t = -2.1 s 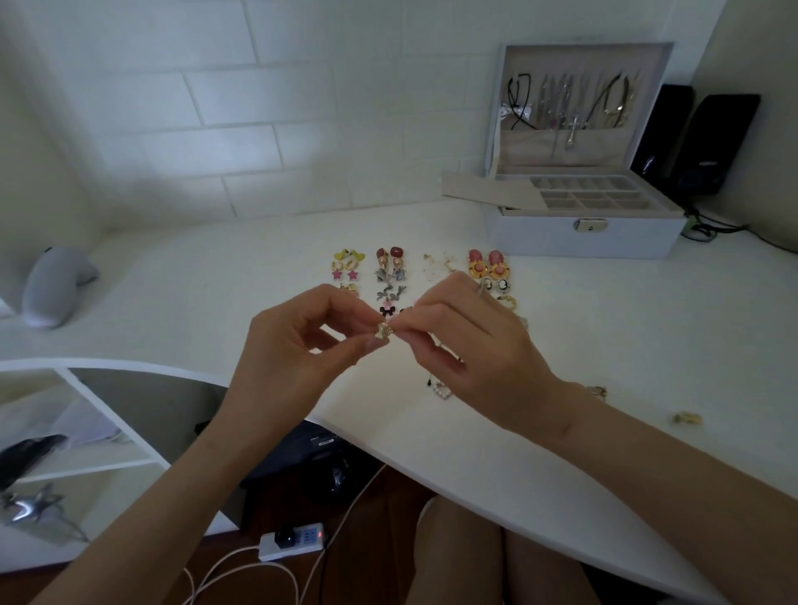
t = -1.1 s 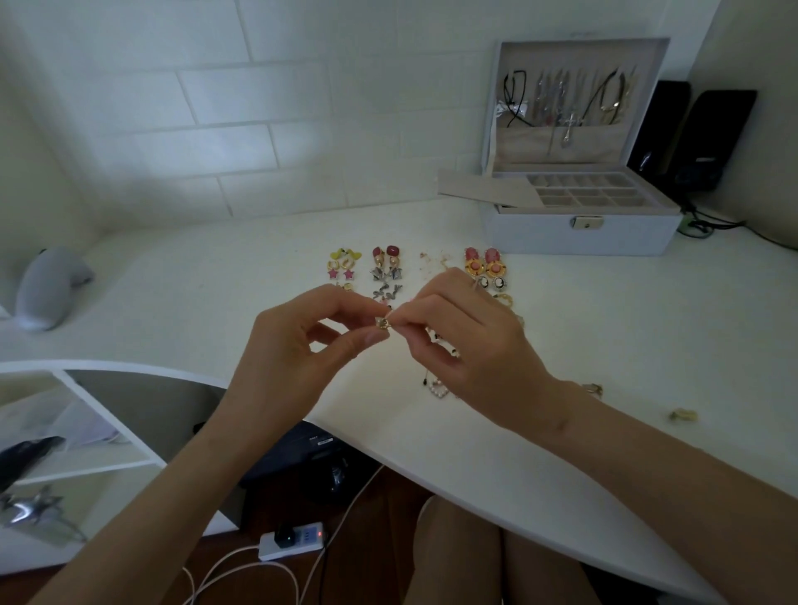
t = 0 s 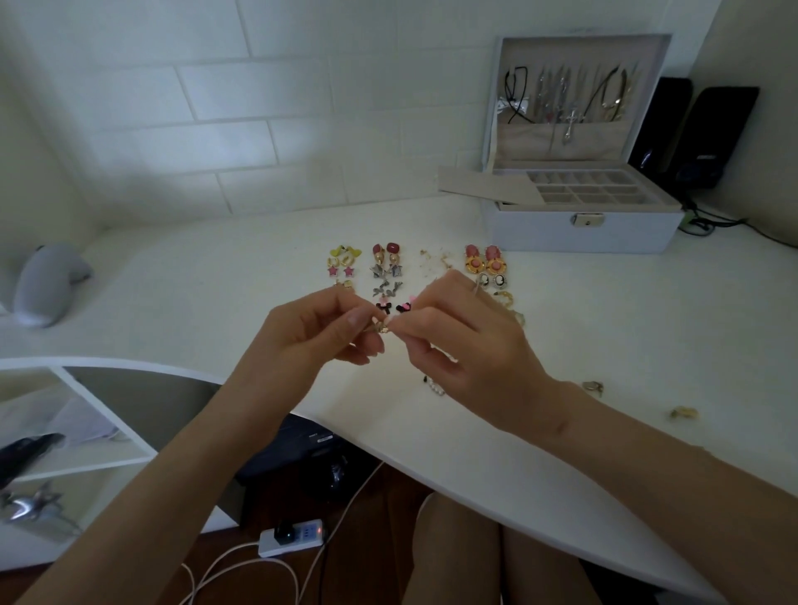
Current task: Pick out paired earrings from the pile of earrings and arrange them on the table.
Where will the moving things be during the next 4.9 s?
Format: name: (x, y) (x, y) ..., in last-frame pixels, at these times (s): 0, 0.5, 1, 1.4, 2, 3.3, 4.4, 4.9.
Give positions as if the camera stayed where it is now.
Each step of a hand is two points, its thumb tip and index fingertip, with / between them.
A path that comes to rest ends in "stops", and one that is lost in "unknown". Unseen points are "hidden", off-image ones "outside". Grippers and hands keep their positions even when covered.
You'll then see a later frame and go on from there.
small gold stud earring: (378, 327) (384, 325) (377, 326) (365, 338) hidden hidden (325, 305) hidden
left hand: (368, 314)/(386, 326) (381, 296)/(399, 347) (371, 302)/(394, 344) (370, 311)/(373, 326) (381, 333)/(379, 327) (321, 302)/(327, 299) (313, 299)/(325, 298) (319, 313)/(338, 307)
right hand: (411, 304)/(406, 316) (412, 302)/(412, 316) (408, 306)/(409, 320) (389, 339)/(389, 341) (385, 344)/(378, 339) (343, 279)/(340, 277) (350, 287)/(342, 289) (339, 304)/(339, 296)

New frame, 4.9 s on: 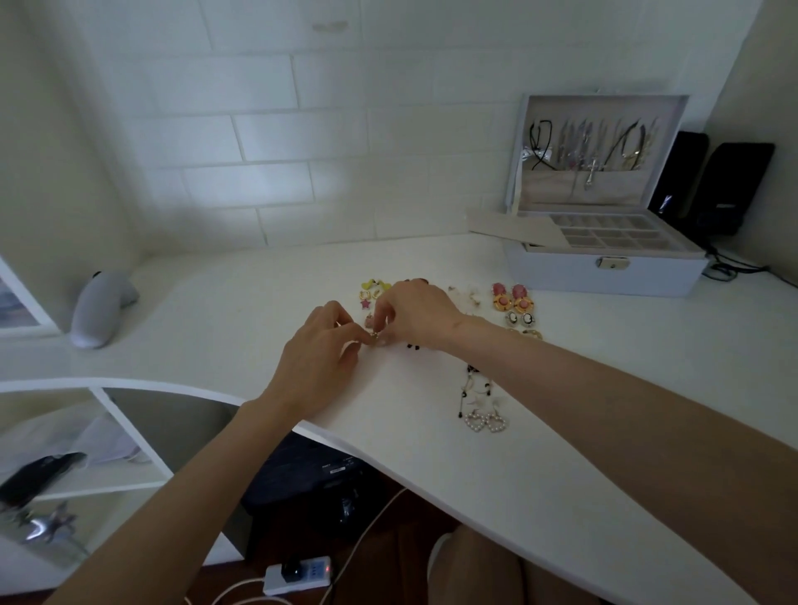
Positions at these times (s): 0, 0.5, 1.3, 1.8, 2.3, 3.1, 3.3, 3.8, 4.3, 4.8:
elongated gold earring: (729, 462) (729, 462) (729, 462) (729, 462) (729, 462) (729, 462) (729, 462) (729, 462) (655, 461) hidden
left hand: (354, 344)/(373, 339) (340, 351)/(373, 349) (376, 347)/(371, 343) (377, 347)/(369, 354) (351, 343)/(357, 325) (343, 353)/(362, 341) (375, 357)/(389, 351) (528, 416)/(532, 407) (618, 442)/(604, 431) (629, 436)/(628, 431)
right hand: (373, 336)/(372, 329) (371, 341)/(365, 334) (387, 339)/(378, 338) (393, 333)/(378, 337) (381, 338)/(368, 322) (394, 310)/(367, 307) (413, 322)/(402, 321) (577, 396)/(568, 396) (673, 410)/(657, 407) (708, 479)/(711, 462)

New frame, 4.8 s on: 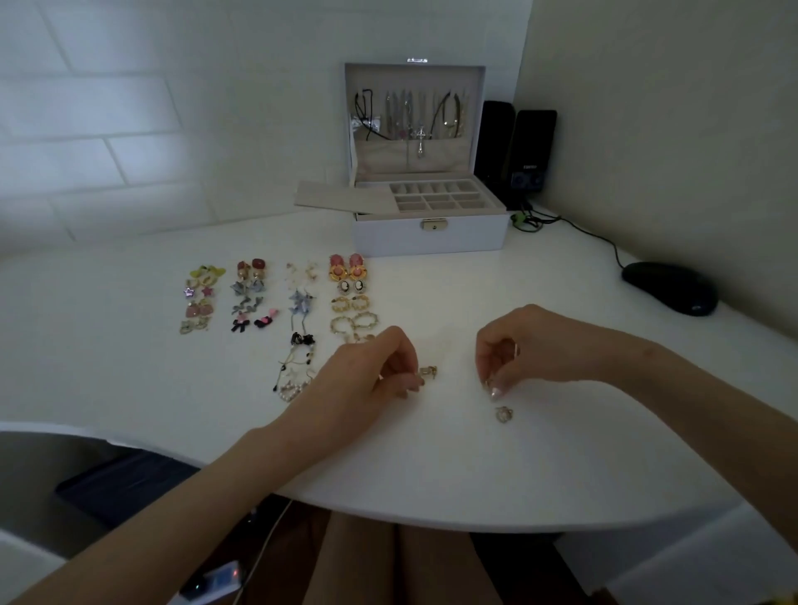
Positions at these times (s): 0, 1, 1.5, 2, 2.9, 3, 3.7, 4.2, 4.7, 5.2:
elongated gold earring: (490, 385) hidden hidden (201, 339) stops
round jeweled earring: (504, 414) (504, 414) (504, 414) (504, 414) (504, 414) (504, 414) (504, 414) (504, 414) (504, 414) (484, 396)
left hand: (419, 376)/(413, 372) (223, 352)/(217, 351) (170, 349)/(162, 348) (173, 333)/(166, 334) (162, 341)/(168, 329) (153, 340)/(167, 328) (175, 337)/(178, 332) (302, 362)/(303, 355) (441, 368)/(429, 352) (418, 355)/(417, 358)
right hand: (484, 398)/(484, 384) (244, 344)/(237, 337) (183, 349)/(175, 343) (199, 336)/(182, 331) (199, 321)/(186, 323) (206, 322)/(190, 325) (195, 321)/(192, 319) (321, 333)/(324, 336) (483, 391)/(472, 376) (479, 400)/(490, 389)

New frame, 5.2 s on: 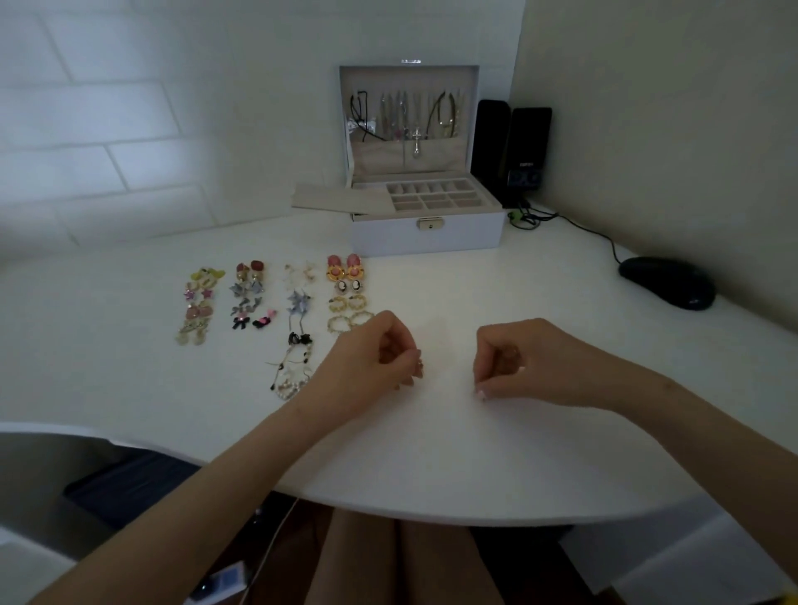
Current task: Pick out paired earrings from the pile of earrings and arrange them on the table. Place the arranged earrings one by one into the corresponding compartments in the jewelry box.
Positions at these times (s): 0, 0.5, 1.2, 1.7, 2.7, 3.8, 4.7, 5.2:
white jewelry box: (420, 192) (420, 192) (420, 192) (420, 192) (420, 192) (420, 192) (419, 181) (448, 192)
round jeweled earring: (418, 368) hidden hidden hidden (163, 361) hidden hidden (170, 361)
round jeweled earring: (479, 392) hidden hidden (188, 357) stops
left hand: (413, 352)/(411, 355) (275, 343)/(285, 337) (156, 364)/(159, 358) (162, 350)/(153, 350) (162, 349)/(160, 339) (376, 224)/(364, 185) (366, 216)/(369, 210) (396, 213)/(401, 211)
right hand: (474, 395)/(484, 385) (308, 355)/(306, 349) (204, 358)/(191, 351) (194, 359)/(177, 351) (205, 337)/(177, 330) (451, 223)/(457, 190) (464, 228)/(481, 209) (502, 235)/(519, 215)

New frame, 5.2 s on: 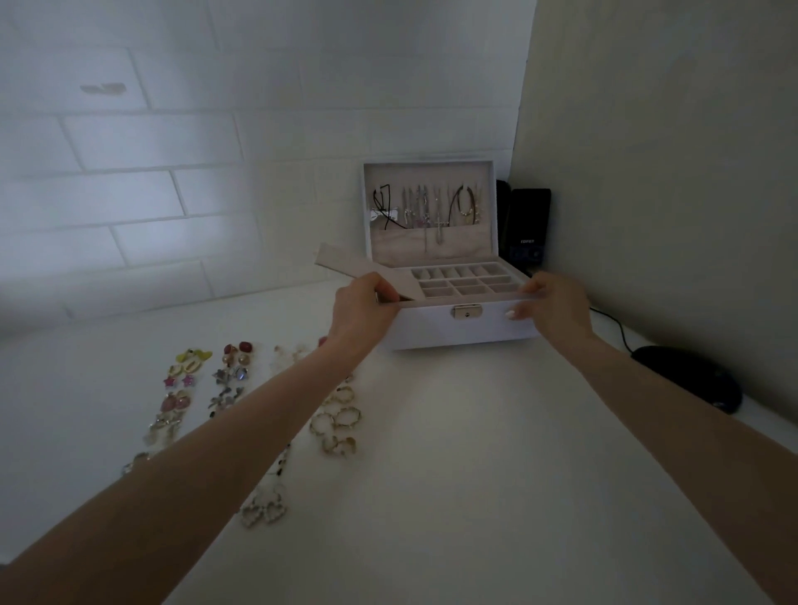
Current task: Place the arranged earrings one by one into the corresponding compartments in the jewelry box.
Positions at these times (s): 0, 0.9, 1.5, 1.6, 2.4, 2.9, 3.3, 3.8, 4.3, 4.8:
white jewelry box: (445, 274) (513, 373) (516, 387) stops
pink oval earring: hidden hidden hidden hidden hidden (318, 305) (428, 314) (477, 376) (476, 383) (476, 383)
pink oval earring: hidden hidden hidden hidden hidden hidden (459, 343) (503, 380) (483, 384) (476, 380)
left hand: (390, 300)/(395, 298) (448, 416)/(439, 389) (426, 507)/(390, 439) (396, 495)/(359, 436) (332, 342)/(316, 336) (319, 317)/(324, 308) (436, 316)/(431, 302) (469, 353)/(485, 364) (455, 320)/(469, 316) (339, 250)/(351, 231)
right hand: (503, 320)/(520, 299) (585, 460)/(631, 449) (580, 450)/(598, 412) (534, 429)/(545, 404) (344, 337)/(346, 338) (331, 314)/(331, 305) (456, 349)/(460, 338) (498, 382)/(509, 379) (478, 381)/(488, 373) (466, 383)/(476, 378)

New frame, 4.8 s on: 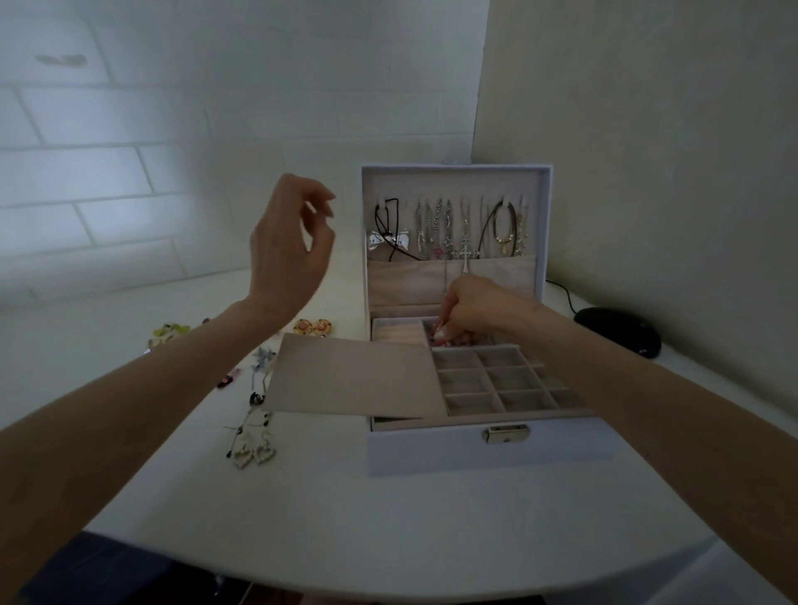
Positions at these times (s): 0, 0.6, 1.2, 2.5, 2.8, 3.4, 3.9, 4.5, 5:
orange flower earring: (303, 327) (299, 326) (266, 282) (523, 295) (534, 296) (537, 322) hidden hidden (536, 325)
orange flower earring: (323, 327) (323, 327) hidden (541, 334) stops
left hand: (314, 218)/(324, 201) (307, 329)/(295, 316) (279, 285)/(265, 278) (520, 303)/(520, 290) (529, 304)/(527, 290) (539, 316)/(534, 308) (541, 307)/(526, 313) (508, 256)/(505, 259) (404, 210)/(396, 217)
right hand: (431, 339)/(440, 335) (303, 282)/(293, 282) (317, 327)/(316, 321) (546, 343)/(536, 328) (536, 334)/(533, 322) (557, 290)/(563, 290) (554, 301)/(552, 300) (522, 325)/(530, 317) (517, 284)/(519, 282)

